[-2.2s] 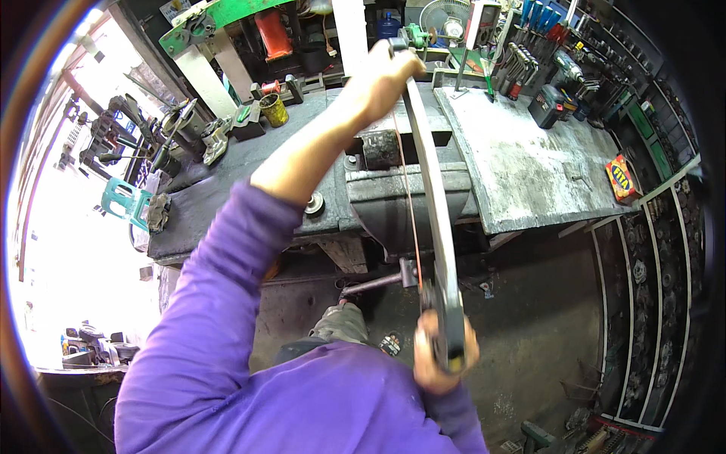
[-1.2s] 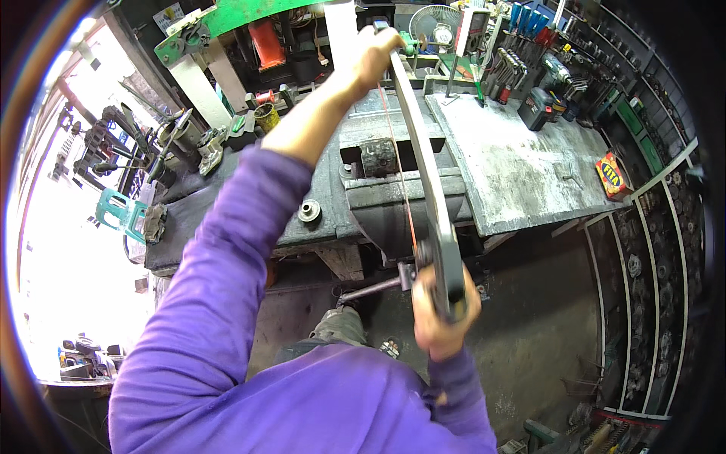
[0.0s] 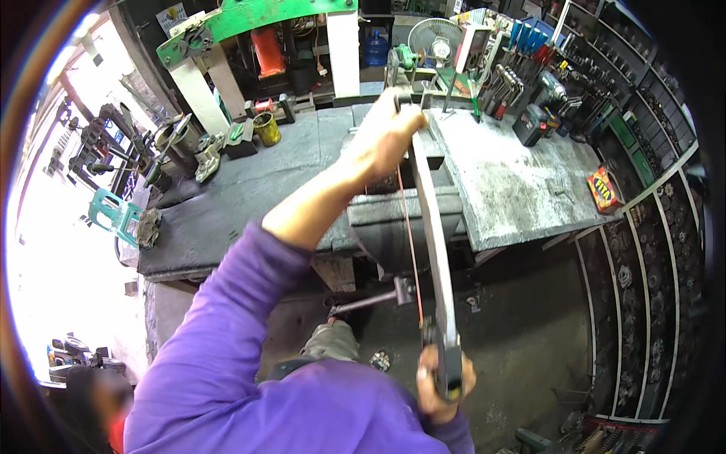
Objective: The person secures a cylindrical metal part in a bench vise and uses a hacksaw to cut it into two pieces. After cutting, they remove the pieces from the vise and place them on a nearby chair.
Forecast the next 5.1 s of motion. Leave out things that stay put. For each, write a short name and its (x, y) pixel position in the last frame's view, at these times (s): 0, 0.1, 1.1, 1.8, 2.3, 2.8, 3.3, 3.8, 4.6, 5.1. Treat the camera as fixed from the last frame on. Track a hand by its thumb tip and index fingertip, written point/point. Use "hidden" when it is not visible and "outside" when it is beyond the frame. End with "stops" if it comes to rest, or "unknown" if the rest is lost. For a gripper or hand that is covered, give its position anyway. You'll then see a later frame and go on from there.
hacksaw with orange blade: (431, 244) (432, 245) (425, 208) (443, 243) (430, 200) (427, 212) (438, 218) (430, 210) (476, 231) (447, 210)
left hand: (411, 113)/(407, 114) (414, 115)/(408, 120) (402, 78)/(404, 80) (426, 105)/(427, 105) (410, 75)/(410, 80) (412, 89)/(407, 92) (416, 87)/(414, 94) (410, 80)/(407, 80) (431, 95)/(427, 97) (435, 63)/(433, 68)
right hand: (421, 354)/(432, 349) (421, 369)/(433, 360) (416, 322)/(425, 320) (429, 365)/(440, 347) (422, 321)/(434, 315) (420, 345)/(431, 332) (424, 344)/(433, 335) (417, 326)/(426, 323) (432, 330)/(443, 321) (432, 328)/(439, 320)

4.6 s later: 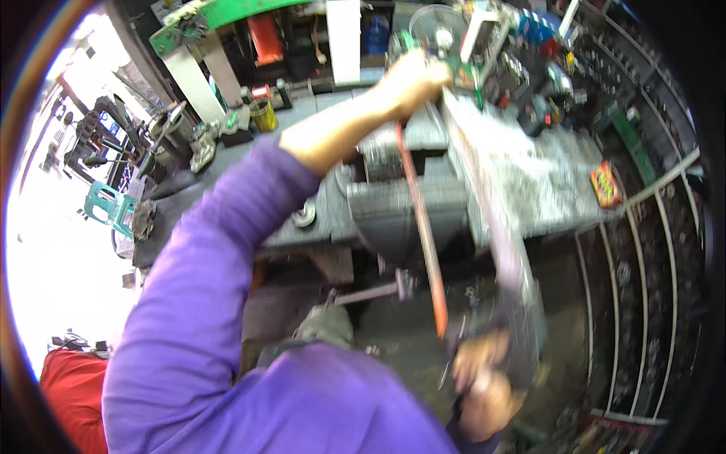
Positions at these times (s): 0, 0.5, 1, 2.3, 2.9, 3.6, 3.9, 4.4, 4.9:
hacksaw with orange blade: (485, 233) (471, 223) (450, 228) (428, 146) (431, 152) (438, 194) (444, 167) (433, 177) (422, 156)
left hand: (438, 87)/(434, 90) (445, 54)/(441, 59) (415, 76)/(416, 75) (413, 22)/(410, 16) (404, 23)/(407, 25) (413, 55)/(418, 52) (411, 40)/(406, 44) (419, 70)/(417, 68) (399, 45)/(397, 52)
right hand: (438, 336)/(449, 327) (437, 333)/(445, 325) (424, 352)/(435, 338) (424, 269)/(431, 265) (427, 268)/(433, 263) (423, 326)/(433, 319) (432, 286)/(439, 278) (438, 322)/(446, 308) (424, 262)/(430, 255)

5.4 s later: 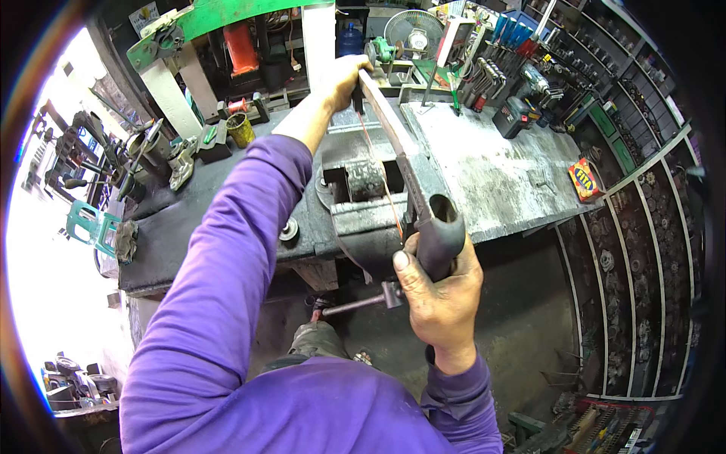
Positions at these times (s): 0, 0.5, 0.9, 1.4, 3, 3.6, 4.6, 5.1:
hacksaw with orange blade: (400, 161) (473, 194) (491, 203) (484, 171) (483, 180) stops
steel vise handle bar: (355, 304) (355, 304) (355, 304) (355, 304) (421, 294) (336, 307) (387, 300) (387, 300)
left hand: (374, 62)/(370, 67) (482, 35)/(459, 17) (331, 192)/(316, 173) (345, 198)/(313, 186) (371, 205)/(354, 161) (366, 198)/(353, 157) (362, 187)/(353, 159) (353, 178)/(348, 162)
right hand: (397, 260)/(418, 242) (416, 307)/(429, 300) (481, 263)/(488, 264) (492, 223)/(491, 210) (401, 291)/(421, 286) (378, 328)/(351, 293) (407, 337)/(409, 332) (394, 328)/(398, 320)

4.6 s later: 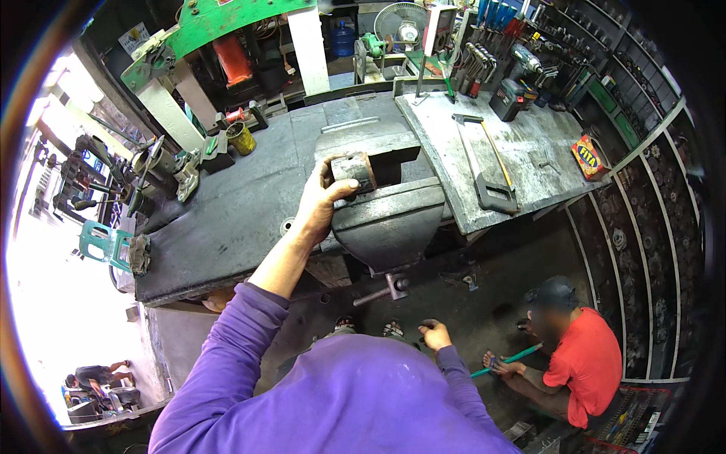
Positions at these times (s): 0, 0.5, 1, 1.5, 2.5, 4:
hacksaw with orange blade: (483, 165) (483, 165) (483, 165) (483, 165) (483, 165) (527, 195)
steel vise handle bar: (377, 295) (377, 295) (375, 288) (447, 249) (340, 303) (352, 300)
left hand: (355, 182)/(346, 155) (347, 175)/(342, 160) (356, 178)/(348, 159) (360, 176)/(351, 158) (358, 182)/(348, 162) (342, 173)/(340, 156)
right hand: (420, 328)/(422, 323) (407, 320)/(411, 311) (363, 300)/(365, 295) (449, 290)/(464, 247) (324, 329)/(324, 319) (525, 223)/(526, 220)

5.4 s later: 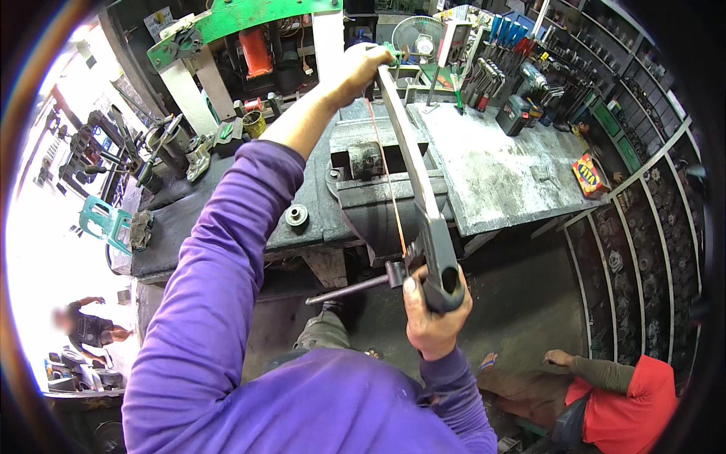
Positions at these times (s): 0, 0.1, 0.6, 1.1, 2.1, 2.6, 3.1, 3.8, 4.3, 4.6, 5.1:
hacksaw with orange blade: (413, 182) (423, 202) (416, 178) (405, 153) (399, 124) (398, 129) (418, 195) (417, 190) (419, 211) (412, 150) (404, 137)
left hand: (389, 58)/(389, 68) (396, 77)/(394, 81) (386, 54)/(385, 62) (378, 43)/(384, 44) (374, 36)/(378, 35) (373, 38)/(374, 41) (393, 76)/(399, 70) (392, 67)/(396, 65) (388, 93)/(394, 90) (387, 38)/(395, 41) (373, 31)/(383, 29)
right hand: (411, 288)/(423, 286) (415, 317)/(429, 313) (405, 276)/(417, 272) (399, 255)/(411, 251) (391, 204)/(403, 202) (389, 209)/(401, 203) (389, 311)/(403, 300) (406, 293)/(418, 288) (411, 340)/(425, 335) (400, 246)/(410, 248) (395, 224)/(405, 228)

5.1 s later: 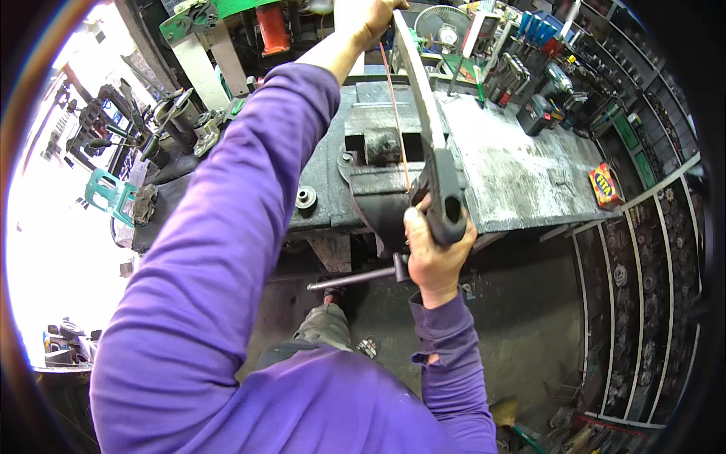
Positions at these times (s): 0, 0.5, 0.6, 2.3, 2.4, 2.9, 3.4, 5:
hacksaw with orange blade: (424, 125) (417, 112) (417, 122) (420, 157) (427, 205) (430, 188) (434, 177) (425, 167)
left hand: (398, 13)/(408, 12) outside/(388, 3) (393, 6)/(396, 13) (404, 35)/(406, 34) (412, 81)/(407, 80) (419, 71)/(414, 65) (416, 55)/(411, 53) (414, 36)/(411, 41)
right hand: (409, 217)/(419, 222) (408, 201)/(415, 200) (408, 227)/(414, 224) (408, 274)/(420, 271) (414, 341)/(423, 337) (414, 323)/(425, 319) (421, 305)/(429, 299) (414, 270)/(422, 265)

